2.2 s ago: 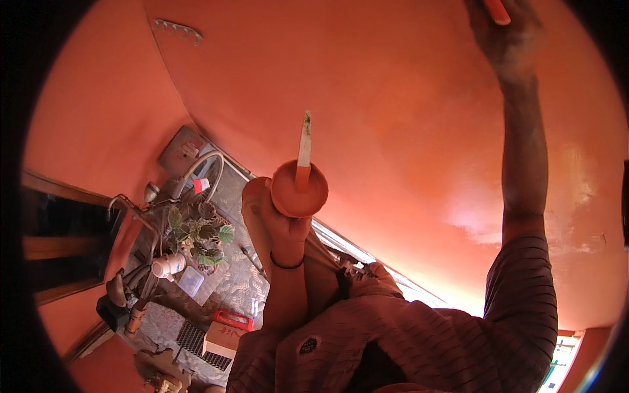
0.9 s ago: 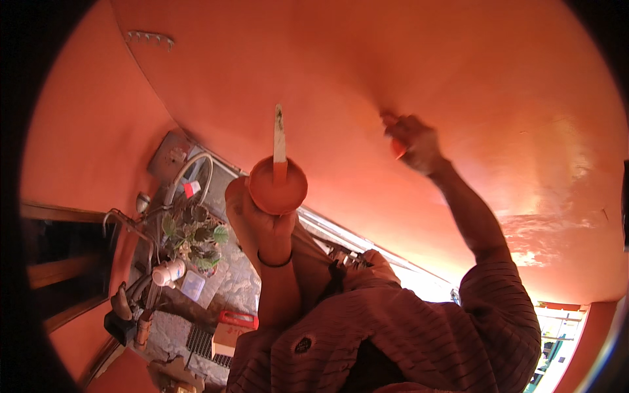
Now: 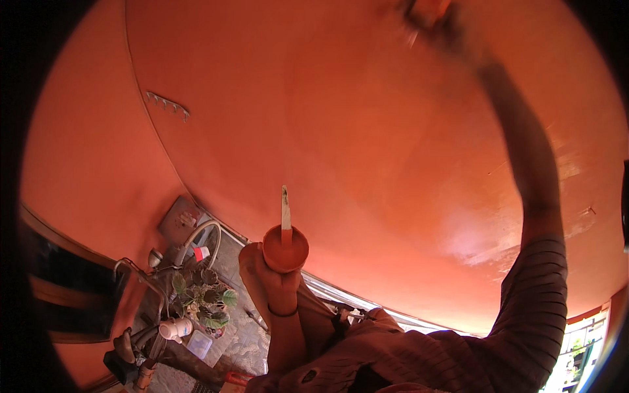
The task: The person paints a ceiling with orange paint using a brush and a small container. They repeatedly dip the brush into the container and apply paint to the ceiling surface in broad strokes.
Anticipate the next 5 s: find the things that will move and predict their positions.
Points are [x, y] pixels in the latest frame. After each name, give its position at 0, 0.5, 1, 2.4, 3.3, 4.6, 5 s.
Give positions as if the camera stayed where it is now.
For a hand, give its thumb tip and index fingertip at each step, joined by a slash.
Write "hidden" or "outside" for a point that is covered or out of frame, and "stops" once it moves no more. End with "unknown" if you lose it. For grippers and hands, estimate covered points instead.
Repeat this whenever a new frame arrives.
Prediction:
paintbrush with orange handle: [429, 12] [328, 89] hidden outside hidden hidden outside
right hand: [405, 41]/[401, 33] [331, 85]/[326, 79] unknown

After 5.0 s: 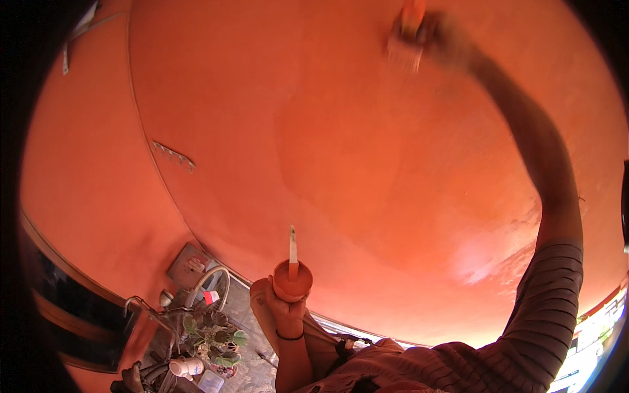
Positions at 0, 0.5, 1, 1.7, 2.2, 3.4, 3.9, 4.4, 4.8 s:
orange paint container with wooden stir stick: [293, 280] [293, 280] [292, 282] [290, 283] [294, 286] stops
paintbrush with orange handle: [409, 31] [356, 134] [396, 136] [462, 145] [353, 250] [292, 214] [294, 186] [297, 195] [307, 216]
right hand: [403, 39]/[402, 35] [362, 135]/[354, 131] [423, 41]/[423, 38] [455, 137]/[453, 129] [353, 258]/[353, 257] [294, 219]/[293, 218] [293, 179]/[287, 176] [296, 201]/[289, 195] [311, 260]/[309, 258]

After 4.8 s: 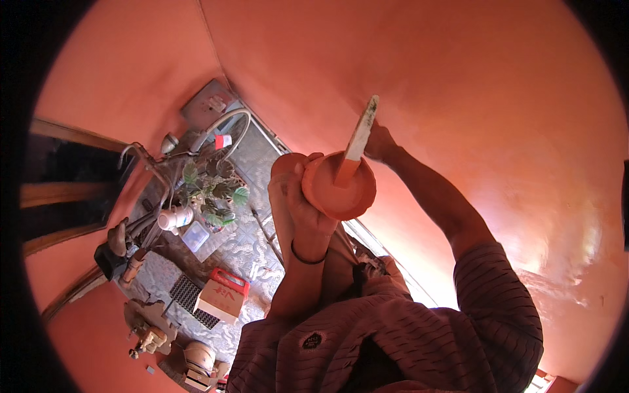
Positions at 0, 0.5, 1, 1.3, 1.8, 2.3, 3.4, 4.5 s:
orange paint container with wooden stir stick: [339, 186] [343, 185] [342, 185] [338, 186] [334, 181] [317, 176] [321, 188] [320, 187]
paintbrush with orange handle: [384, 92] [382, 124] [429, 98] [376, 139] [442, 168] [405, 226] [396, 139] [423, 156]
left hand: [292, 168]/[317, 153] [297, 166]/[323, 152] [293, 165]/[319, 152] [289, 167]/[315, 153] [293, 163]/[312, 150] [288, 159]/[307, 149] [288, 167]/[306, 149] [284, 166]/[301, 148]
right hand: [359, 142]/[358, 139] [376, 135]/[375, 127] [415, 114]/[412, 104] [377, 142]/[371, 137] [438, 169]/[449, 168] [423, 237]/[419, 235] [386, 150]/[379, 154] [416, 171]/[407, 176]

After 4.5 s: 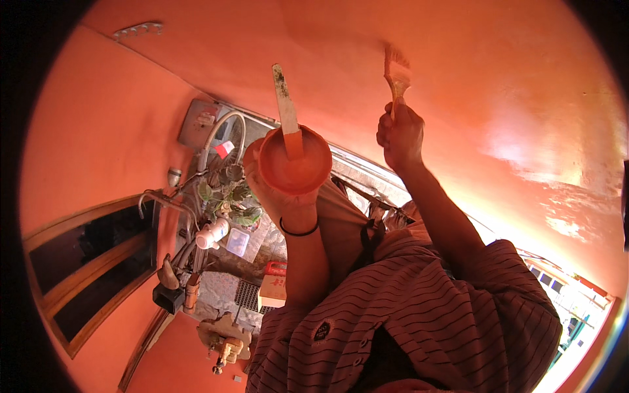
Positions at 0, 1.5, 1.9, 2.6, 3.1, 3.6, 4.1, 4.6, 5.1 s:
orange paint container with wooden stir stick: [296, 160] [304, 163] [304, 168] [298, 169] [292, 165] [285, 159] [303, 180] [307, 205] [307, 205]
paintbrush with orange handle: [398, 84] [329, 71] [317, 50] [355, 69] [366, 70] [390, 91] [398, 108] [395, 131] [400, 95]
left hand: [251, 158]/[263, 133] [260, 157]/[271, 136] [258, 160]/[268, 136] [257, 164]/[268, 138] [255, 160]/[266, 134] [250, 157]/[268, 131] [277, 172]/[305, 148] [295, 191]/[318, 176] [294, 192]/[314, 177]
right hand: [396, 103]/[389, 111] [323, 80]/[322, 94] [309, 56]/[303, 71] [347, 78]/[338, 93] [364, 85]/[355, 102] [388, 103]/[378, 119] [389, 116]/[385, 127] [391, 126]/[389, 140] [400, 111]/[390, 122]

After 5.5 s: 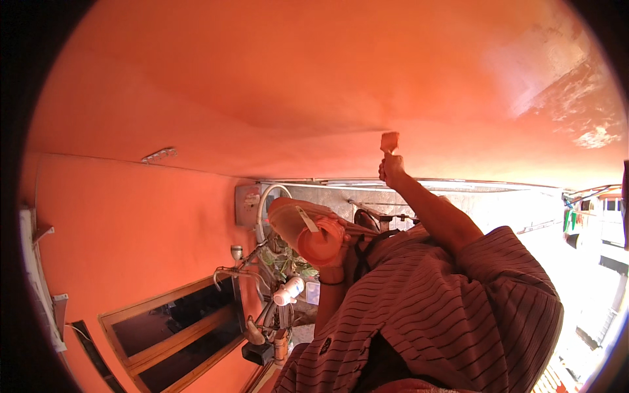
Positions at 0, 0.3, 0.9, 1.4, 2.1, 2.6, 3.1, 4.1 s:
orange paint container with wooden stir stick: [320, 243] [319, 240] [323, 242] [327, 239] [332, 231] [332, 218] [325, 202] [344, 201]
paintbrush with orange handle: [389, 146] [329, 107] [340, 110] [376, 126] [374, 158] [389, 181] hidden hidden
left hand: [303, 234]/[318, 216] [304, 233]/[318, 216] [302, 232]/[319, 216] [301, 231]/[320, 214] [341, 218]/[338, 210] [347, 208]/[350, 201] [317, 181]/[330, 174] [321, 170]/[337, 163]
right hand: [381, 146]/[383, 157] [325, 123]/[328, 133] [334, 122]/[337, 131] [370, 126]/[369, 138] [374, 170]/[379, 177] [392, 191]/[392, 187] [382, 182]/[378, 176] [387, 183]/[387, 181]

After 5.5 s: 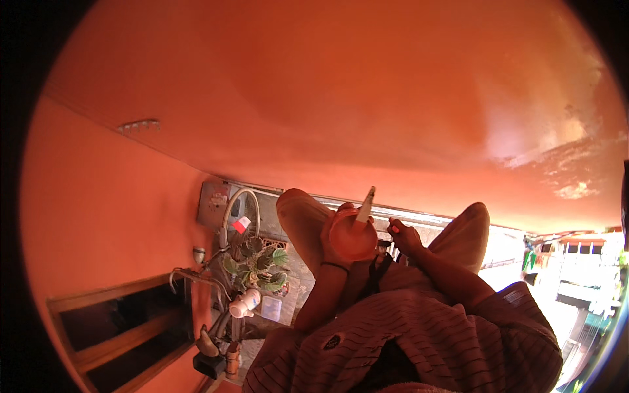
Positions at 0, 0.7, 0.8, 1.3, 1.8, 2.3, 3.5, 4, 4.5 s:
orange paint container with wooden stir stick: [352, 237] [374, 233] [391, 220] [406, 197] [388, 215] [385, 217] [471, 174] [539, 155] [597, 148]
paintbrush with orange handle: [392, 229] [383, 236] [383, 236] [388, 233] [390, 232] [389, 231] [379, 233] [439, 206] hidden
left hand: [327, 212]/[349, 206] [364, 200]/[389, 204] [384, 185]/[407, 194] [405, 162]/[425, 178] [382, 185]/[402, 189] [376, 188]/[398, 189] [462, 145]/[473, 171] [525, 127]/[535, 155] [574, 106]/[588, 135]
right hand: [389, 226]/[389, 225] [375, 241]/[374, 240] [373, 243]/[372, 240] [378, 242]/[377, 238] [377, 240]/[377, 234] [377, 239]/[377, 234] [364, 241]/[366, 237] [438, 200]/[434, 206] unknown

